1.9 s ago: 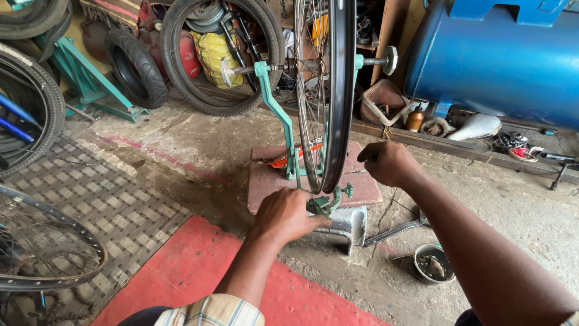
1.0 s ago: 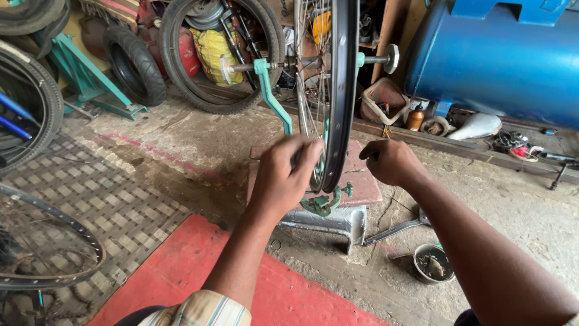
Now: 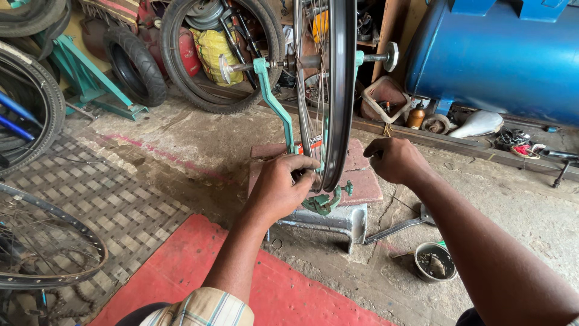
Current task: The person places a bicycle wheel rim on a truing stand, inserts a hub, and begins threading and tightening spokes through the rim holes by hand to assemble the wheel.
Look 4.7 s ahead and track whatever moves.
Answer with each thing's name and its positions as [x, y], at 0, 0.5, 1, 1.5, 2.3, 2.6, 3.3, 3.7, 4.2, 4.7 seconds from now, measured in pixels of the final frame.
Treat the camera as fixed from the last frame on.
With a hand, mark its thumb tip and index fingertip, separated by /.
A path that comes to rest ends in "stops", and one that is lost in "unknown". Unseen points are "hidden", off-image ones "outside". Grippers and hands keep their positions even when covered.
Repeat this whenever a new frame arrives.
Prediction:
black-rimmed spoked bicycle wheel: [324, 63] [325, 64] [325, 64] [327, 63] [350, 67] [350, 71] [352, 70] [352, 67] stops
small round metal spoke wrench: hidden hidden hidden [361, 164] [353, 174] [351, 177] [342, 177] [345, 181] hidden hidden
left hand: [313, 174]/[314, 165] [324, 187]/[321, 179] [327, 183]/[321, 178] [328, 164]/[321, 160] [345, 198]/[336, 189] [344, 198]/[334, 192] [345, 199]/[334, 195] [343, 196]/[334, 192] [346, 198]/[328, 190] [343, 198]/[328, 190]
right hand: [376, 158]/[367, 155] [376, 159]/[367, 155] [364, 176]/[355, 175] [365, 167]/[358, 160] [354, 171]/[350, 165] [352, 169]/[350, 165] [336, 167]/[347, 171] [339, 171]/[358, 173] [342, 174]/[331, 174] [337, 176]/[344, 173]

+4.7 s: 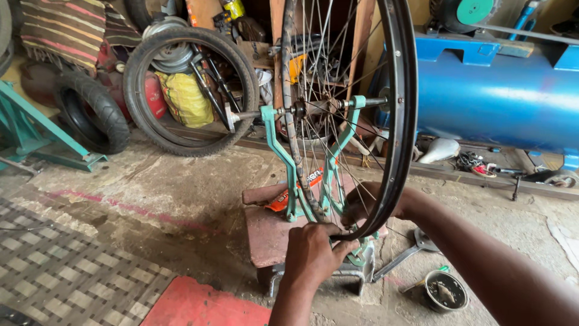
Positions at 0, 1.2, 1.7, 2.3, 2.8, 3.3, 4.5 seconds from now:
black-rimmed spoked bicycle wheel: [338, 106] [371, 106] [372, 104] [357, 108] [338, 105] [350, 105] [357, 104]
left hand: [356, 246]/[334, 237] [386, 192]/[366, 204] [383, 195]/[362, 210] [363, 205]/[354, 207] [350, 217]/[346, 212] [361, 213]/[352, 213] [367, 212]/[355, 210]
right hand: [346, 221]/[348, 216] [341, 211]/[342, 204] [338, 214]/[333, 209] [348, 193]/[340, 190] [332, 203]/[332, 205] [342, 210]/[334, 204] [344, 204]/[344, 198]

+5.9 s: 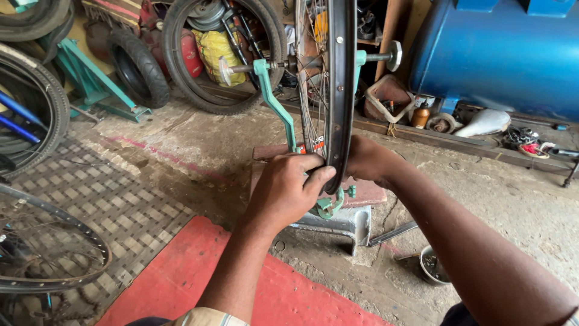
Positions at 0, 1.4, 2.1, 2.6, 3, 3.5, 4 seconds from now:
left hand: [331, 170]/[322, 172] [314, 193]/[315, 189] [313, 183]/[318, 179] [311, 186]/[318, 181] [324, 193]/[323, 186] [334, 166]/[324, 169] [333, 182]/[327, 180]
right hand: [331, 174]/[330, 167] [363, 180]/[354, 177] [355, 186]/[355, 184] stops

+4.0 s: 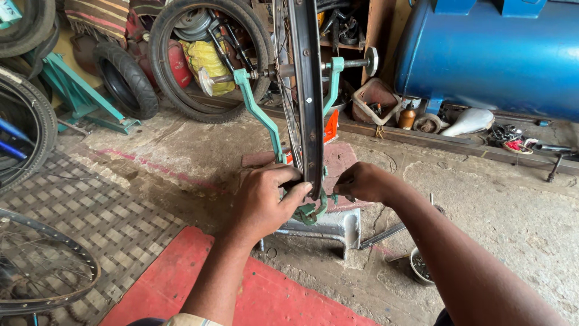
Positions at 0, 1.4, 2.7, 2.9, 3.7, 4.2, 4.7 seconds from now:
black-rimmed spoked bicycle wheel: [299, 71] [322, 81] [309, 78] [305, 78] [295, 77] stops
small round metal spoke wrench: hidden hidden [315, 192] [310, 190] [301, 189] [307, 188] [304, 180]
left hand: [308, 185]/[303, 183] [299, 174]/[298, 175] [306, 193]/[311, 190] [301, 193]/[310, 190] [299, 184]/[301, 181] [308, 182]/[299, 170] [299, 177]/[301, 156]
right hand: [336, 191]/[338, 190] [324, 186]/[327, 183] [324, 189]/[325, 182] [329, 190]/[328, 182] [320, 206]/[318, 195] [322, 194]/[317, 183] [316, 195]/[315, 190]

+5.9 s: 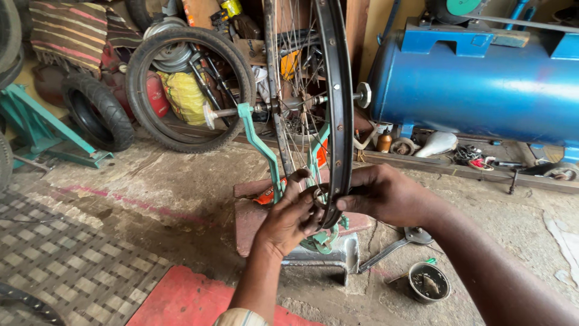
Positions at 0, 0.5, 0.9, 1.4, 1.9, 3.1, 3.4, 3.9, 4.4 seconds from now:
left hand: [310, 194]/[309, 173] [311, 181]/[299, 173] [324, 195]/[310, 171] [331, 193]/[320, 204] [306, 203]/[309, 199] [319, 191]/[300, 172] [311, 196]/[321, 181] [332, 193]/[321, 185] [309, 193]/[320, 177]
right hand: [337, 207]/[328, 202] [334, 209]/[329, 209] [332, 213]/[325, 206] [336, 210]/[336, 212] [333, 209]/[325, 210] [336, 208]/[326, 204] [340, 205]/[330, 207] [336, 216]/[332, 213] [342, 206]/[331, 207]

